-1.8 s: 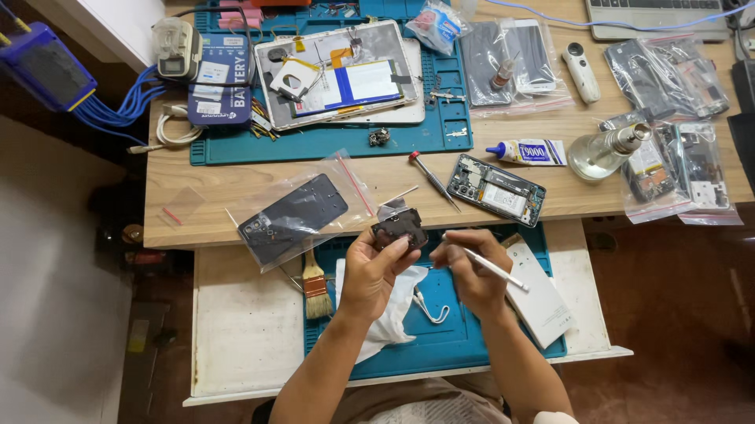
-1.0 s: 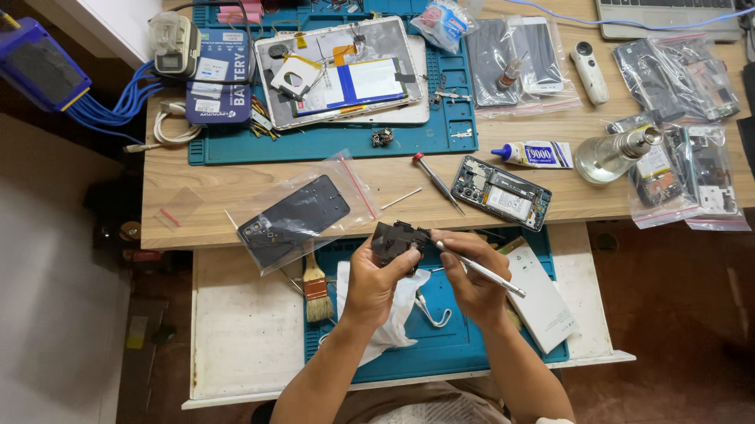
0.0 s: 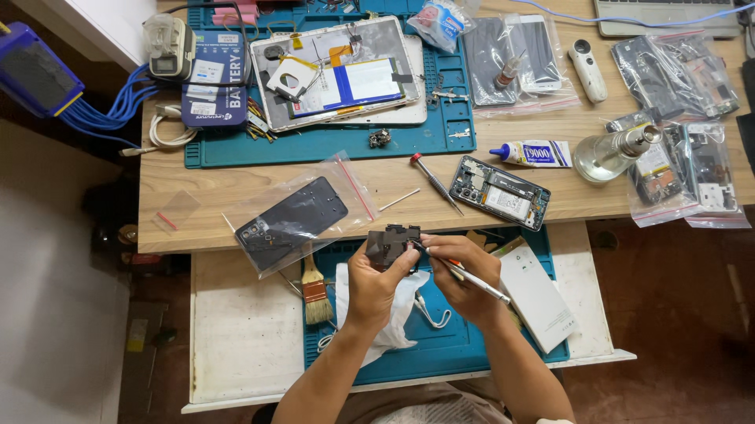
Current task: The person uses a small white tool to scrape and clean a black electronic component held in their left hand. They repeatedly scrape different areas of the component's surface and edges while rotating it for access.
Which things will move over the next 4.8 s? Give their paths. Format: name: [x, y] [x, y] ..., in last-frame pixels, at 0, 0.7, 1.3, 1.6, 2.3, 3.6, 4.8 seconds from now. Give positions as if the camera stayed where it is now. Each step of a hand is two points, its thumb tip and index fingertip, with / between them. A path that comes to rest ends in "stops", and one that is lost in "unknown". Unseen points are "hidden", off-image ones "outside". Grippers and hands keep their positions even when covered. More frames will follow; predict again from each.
black plastic phone component: [393, 244] [394, 246] [391, 243] [390, 243] [405, 249] [407, 266] [399, 256]
slim silver-white scraping knife: [467, 276] [473, 254] [467, 271] [466, 272] [473, 253] [473, 267] [465, 263]
left hand: [417, 251]/[408, 238] [420, 253]/[411, 242] [416, 251]/[408, 240] [417, 251]/[409, 239] [428, 265]/[422, 246] [409, 253]/[402, 246] [394, 245]/[387, 255]
right hand: [428, 257]/[428, 251] [438, 247]/[435, 243] [429, 257]/[430, 249] [427, 257]/[427, 249] [433, 245]/[440, 232] [438, 244]/[446, 225] [425, 255]/[428, 247]

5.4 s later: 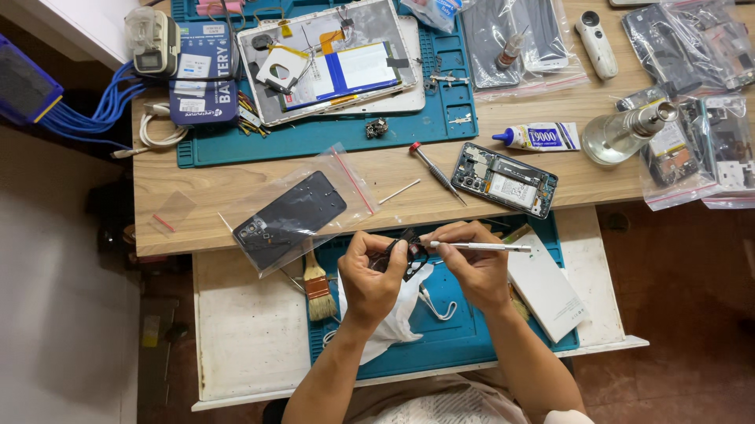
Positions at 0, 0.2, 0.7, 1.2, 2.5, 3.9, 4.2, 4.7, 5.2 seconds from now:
black plastic phone component: [407, 252] [407, 252] [405, 250] [410, 249] [412, 249] hidden hidden [493, 167] [411, 238]
slim silver-white scraping knife: [477, 246] [480, 246] [445, 265] [444, 267] [450, 268] [649, 217] [654, 212] [614, 264] [478, 281]
left hand: [401, 241]/[393, 253] [401, 242]/[393, 254] [404, 243]/[396, 255] [408, 242]/[401, 254] [410, 243]/[401, 253] [570, 182]/[557, 194] [573, 188]/[574, 204] [489, 151]/[469, 159] [401, 222]/[391, 235]
right hand: [438, 245]/[439, 239] [441, 243]/[440, 237] [413, 251]/[425, 238] [418, 246]/[429, 239] [421, 246]/[436, 239] [661, 174]/[675, 167] [659, 172]/[670, 168] [635, 227]/[624, 177] [438, 266]/[440, 257]

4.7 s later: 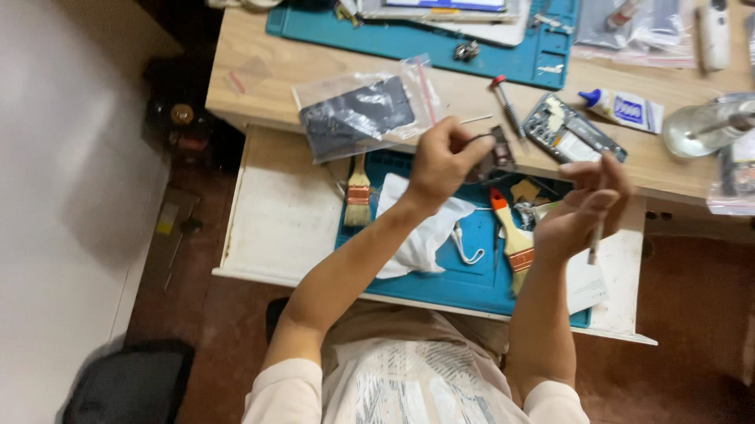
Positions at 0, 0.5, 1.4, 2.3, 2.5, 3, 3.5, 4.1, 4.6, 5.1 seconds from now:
black plastic phone component: [493, 154] [417, 219] [417, 227] [414, 247] [414, 247] [411, 256] stops
slim silver-white scraping knife: [596, 236] [477, 252] [459, 258] [469, 248] [469, 248] [461, 250] stops
left hand: [490, 140]/[472, 147] [409, 204]/[399, 217] [403, 228]/[396, 218] [399, 233]/[402, 227] stops
right hand: [613, 201]/[605, 161] [442, 238]/[444, 230] [430, 244]/[432, 236] [429, 241]/[432, 238] [430, 241]/[433, 238] [426, 247]/[427, 243] stops

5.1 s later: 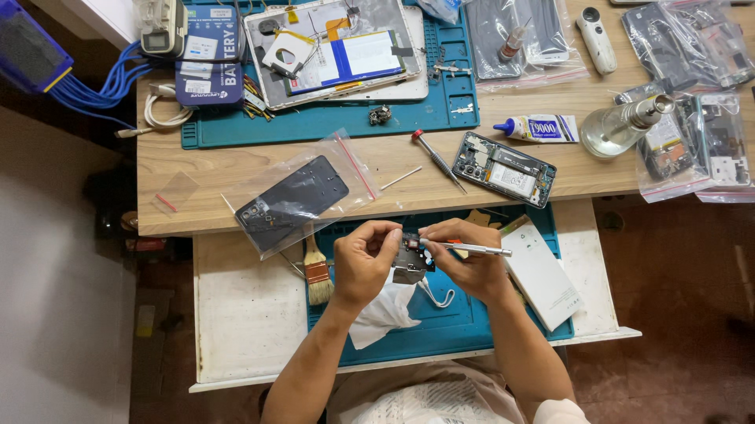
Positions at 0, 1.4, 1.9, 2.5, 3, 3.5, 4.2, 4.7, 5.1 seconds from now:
black plastic phone component: [410, 257] [431, 246] [419, 226] [415, 226] [418, 226] [418, 228] [419, 230] [403, 221] [402, 222]
slim silver-white scraping knife: [465, 246] [476, 226] [472, 257] [463, 249] [464, 249] [466, 247] [475, 241] [475, 237] [465, 241]
left hand: [396, 232]/[402, 228] [412, 245]/[412, 235] [400, 231]/[396, 220] [396, 232]/[389, 224] [398, 230]/[389, 225] [400, 230]/[391, 225] [408, 242]/[398, 204] [415, 250]/[383, 202] [414, 249]/[381, 202]
right hand: [425, 243]/[425, 237] [447, 217]/[451, 197] [429, 243]/[431, 237] [424, 240]/[424, 234] [426, 238]/[427, 234] [427, 237]/[430, 233] [440, 236]/[438, 232] [441, 228]/[438, 223] [428, 236]/[426, 228]

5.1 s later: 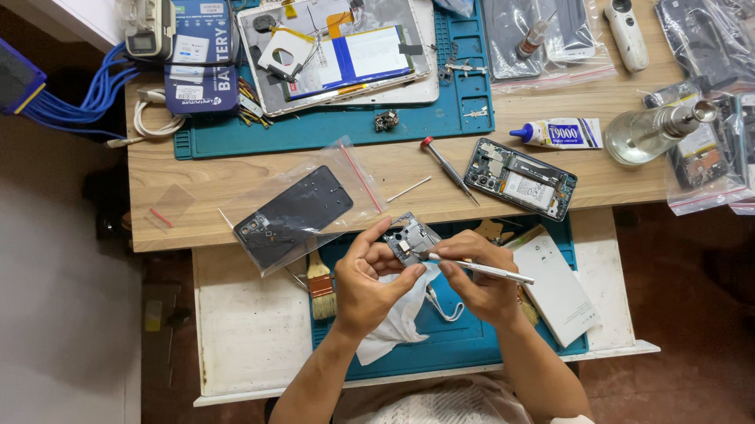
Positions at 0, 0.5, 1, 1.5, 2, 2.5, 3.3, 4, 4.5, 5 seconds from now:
slim silver-white scraping knife: [479, 267] [478, 267] [478, 266] [478, 262] [481, 259] [479, 262] [480, 264] [486, 250] [480, 262] [479, 263]

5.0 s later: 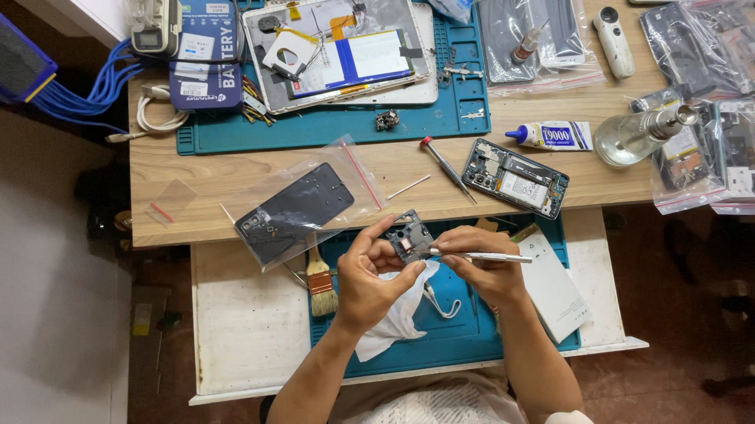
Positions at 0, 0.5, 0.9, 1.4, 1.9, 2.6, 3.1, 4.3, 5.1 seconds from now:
slim silver-white scraping knife: [478, 256] [472, 267] [469, 270] [470, 271] [468, 276] [472, 276] [487, 263] [478, 275] [478, 265]
left hand: [422, 268]/[392, 216] [419, 262]/[386, 214] [421, 262]/[383, 213] [421, 260]/[381, 214] [419, 259]/[380, 215] [403, 246]/[376, 212] [402, 248]/[385, 223] [413, 256]/[405, 225] [416, 259]/[408, 228]
right hand: [442, 254]/[439, 247] [433, 260]/[432, 249] [429, 260]/[426, 251] [432, 261]/[428, 252] [426, 263]/[425, 254] [435, 260]/[432, 251] [451, 250]/[449, 241] [436, 259]/[435, 252] [439, 253]/[436, 250]

